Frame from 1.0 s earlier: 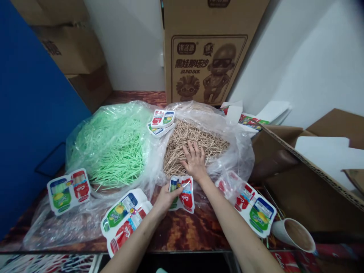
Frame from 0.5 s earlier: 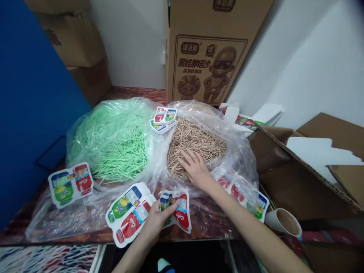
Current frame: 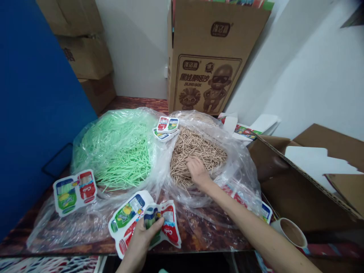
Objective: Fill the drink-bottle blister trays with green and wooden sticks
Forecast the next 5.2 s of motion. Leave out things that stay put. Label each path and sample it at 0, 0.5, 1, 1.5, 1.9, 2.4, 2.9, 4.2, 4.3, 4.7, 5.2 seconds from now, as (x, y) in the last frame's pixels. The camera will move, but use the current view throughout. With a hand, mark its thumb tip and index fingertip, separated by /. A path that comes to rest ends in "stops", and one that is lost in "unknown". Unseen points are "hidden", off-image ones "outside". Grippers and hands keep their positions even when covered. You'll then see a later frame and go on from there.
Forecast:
green and red drink-bottle pouch: (162, 223) (163, 223) (185, 227) (180, 208) (175, 219) (165, 218) (157, 217) (148, 207) (148, 209) (149, 209) (145, 211)
bunch of brown wooden sticks: (191, 162) (199, 161) (204, 158) (207, 174) (200, 190) (206, 191) (188, 206) (191, 206) (194, 199) (196, 179) (191, 189)
left hand: (166, 217)/(164, 215) (169, 218)/(167, 214) (188, 223)/(186, 217) (184, 204)/(182, 202) (179, 215)/(177, 215) (170, 215)/(169, 213) (162, 213)/(161, 209) (152, 203)/(149, 197) (152, 203)/(148, 197) (154, 205)/(150, 198) (149, 207)/(146, 201)
right hand: (189, 169)/(185, 169) (192, 153)/(194, 155) (200, 151)/(202, 152) (206, 170)/(205, 170) (199, 191)/(197, 192) (203, 193)/(198, 194) (186, 207)/(182, 209) (188, 205)/(183, 207) (194, 197)/(190, 199) (193, 181)/(192, 183) unknown

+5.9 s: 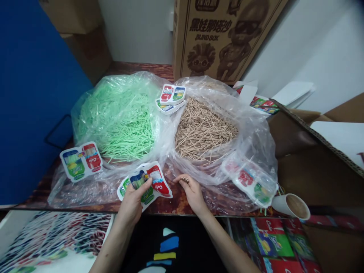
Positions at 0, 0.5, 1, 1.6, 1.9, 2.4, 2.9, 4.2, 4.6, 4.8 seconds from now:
green and red drink-bottle pouch: (150, 180) (149, 176) (145, 175) (147, 179) (158, 180) (170, 183) (171, 183) (76, 166) (83, 163) (80, 164)
bunch of brown wooden sticks: (185, 180) (184, 179) (182, 175) (220, 154) (213, 153) (198, 157) (180, 162) hidden hidden hidden
left hand: (154, 178)/(152, 174) (151, 174)/(149, 171) (146, 173)/(144, 170) (152, 179)/(149, 176) (159, 182)/(159, 180) (170, 184)/(167, 187) (170, 183)/(169, 185) (70, 163)/(69, 163) (68, 158)/(49, 154) (66, 163)/(49, 156)
right hand: (181, 180)/(176, 181) (180, 179)/(175, 181) (176, 174)/(171, 176) (217, 153)/(215, 157) (210, 155)/(209, 155) (197, 152)/(196, 149) (177, 160)/(176, 162) unknown

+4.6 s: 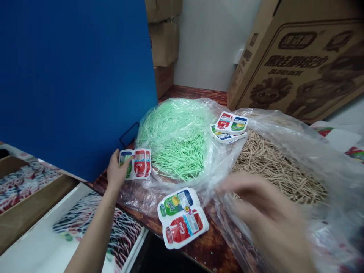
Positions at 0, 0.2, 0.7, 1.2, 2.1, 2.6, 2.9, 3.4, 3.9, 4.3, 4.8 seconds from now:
bunch of green sticks: hidden hidden (188, 153) (195, 145) (192, 147) (190, 145) (197, 142) (220, 207) (225, 233) (221, 227) (223, 228)
left hand: (130, 158)/(119, 150) (129, 163)/(120, 153) (136, 174)/(134, 167) (166, 168)/(167, 164) (170, 130)/(173, 129) (192, 132)/(193, 136) (181, 129)/(184, 129) (206, 180)/(211, 172) (229, 243)/(233, 214) (183, 203)/(184, 195) (183, 205)/(178, 194)

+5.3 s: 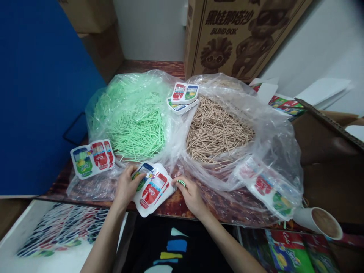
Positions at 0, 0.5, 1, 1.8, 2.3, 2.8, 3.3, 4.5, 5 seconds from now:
green and red drink-bottle pouch: (150, 187) (145, 182) (150, 180) (174, 187) (178, 180) (177, 181) (180, 190) (175, 187) (173, 187)
bunch of green sticks: (181, 183) (181, 182) (159, 143) (168, 150) (169, 161) hidden hidden hidden hidden
left hand: (144, 173)/(140, 175) (137, 170)/(136, 173) (135, 173)/(139, 173) (160, 174)/(162, 178) (164, 172)/(167, 170) (163, 172)/(165, 171) (168, 187)/(169, 184) (178, 185)/(175, 191) (176, 185)/(174, 187)
right hand: (177, 182)/(173, 186) (176, 182)/(172, 186) (158, 147)/(157, 152) (167, 139)/(166, 144) (176, 166)/(170, 154) (175, 169)/(167, 168) (177, 175)/(174, 179) (205, 156)/(203, 161) (210, 145)/(208, 148)

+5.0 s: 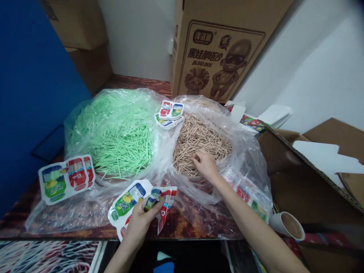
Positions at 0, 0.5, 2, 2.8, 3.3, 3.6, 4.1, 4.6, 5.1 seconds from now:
green and red drink-bottle pouch: (161, 204) (162, 206) (152, 204) (148, 198) stops
bunch of brown wooden sticks: (195, 158) (195, 157) (199, 151) (193, 171) (180, 195) (181, 198) (184, 198) (181, 198) (178, 196)
left hand: (164, 202)/(162, 204) (164, 204)/(162, 207) (156, 204)/(154, 203) (151, 199)/(148, 196) stops
right hand: (195, 159)/(193, 162) (193, 161)/(192, 163) (195, 148)/(195, 150) (190, 170)/(188, 166) (177, 197)/(174, 188) (177, 199)/(173, 200) (178, 196)/(173, 198) (176, 196)/(169, 198) (173, 195)/(166, 197)

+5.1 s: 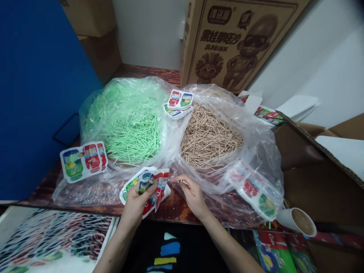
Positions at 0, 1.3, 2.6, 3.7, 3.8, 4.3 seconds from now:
green and red drink-bottle pouch: (154, 184) (162, 191) (77, 161) (75, 159) (71, 161) (73, 162)
bunch of brown wooden sticks: (185, 184) (186, 164) hidden hidden hidden hidden
left hand: (156, 185)/(155, 181) (163, 191)/(162, 192) (72, 161)/(72, 161) (82, 157)/(69, 149) (93, 154)/(86, 147) (127, 150)/(128, 147)
right hand: (180, 182)/(173, 183) (184, 159)/(183, 159) (153, 153)/(149, 152) (144, 124)/(147, 125) (141, 126)/(146, 126) (145, 123)/(148, 121)

